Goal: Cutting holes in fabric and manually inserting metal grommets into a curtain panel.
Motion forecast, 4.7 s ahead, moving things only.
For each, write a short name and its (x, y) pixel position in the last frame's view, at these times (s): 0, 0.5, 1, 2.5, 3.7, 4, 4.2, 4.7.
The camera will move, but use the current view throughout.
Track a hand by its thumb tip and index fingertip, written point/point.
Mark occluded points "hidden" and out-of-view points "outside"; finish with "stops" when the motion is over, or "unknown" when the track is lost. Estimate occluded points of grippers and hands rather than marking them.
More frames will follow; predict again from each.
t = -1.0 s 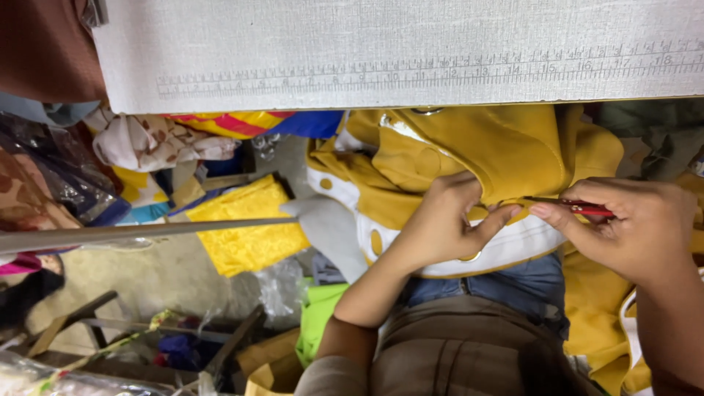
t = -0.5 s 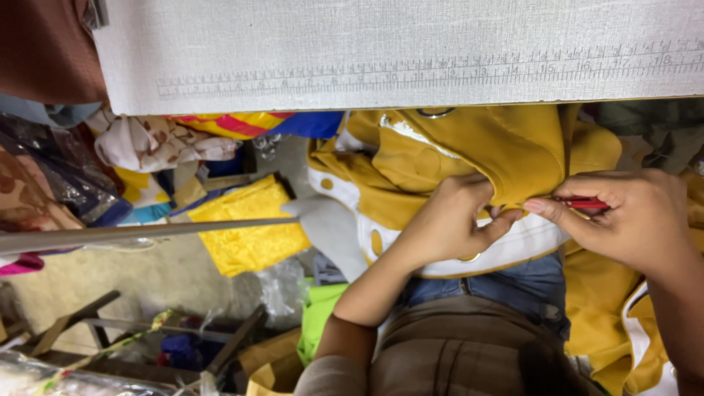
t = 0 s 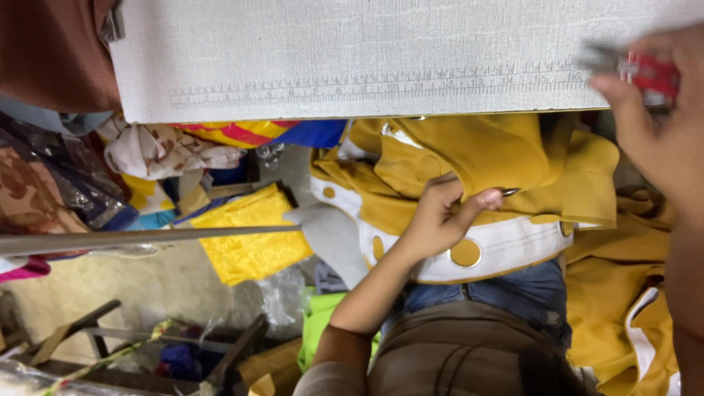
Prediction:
red thread snips: (636, 72) (629, 17) stops
mustard yellow curtain panel with white header tape: (468, 185) (452, 193) (462, 190) (475, 188) (471, 187) stops
silver metal grommet ring: hidden hidden (474, 134) (480, 161) (475, 181) (466, 177) (463, 177) (463, 166)
left hand: (498, 199)/(502, 192) (450, 190)/(464, 209) (431, 169)/(426, 182) (473, 167)/(462, 166) (478, 166)/(479, 164) (494, 184)/(481, 174) (485, 182)/(474, 175) (444, 151)/(449, 150)
right hand: (597, 80)/(624, 58) (312, 25)/outside (469, 175)/(461, 158) (488, 175)/(507, 178) (479, 186)/(480, 177) (487, 177)/(491, 181) (489, 178)/(491, 177) (474, 177)/(505, 157)

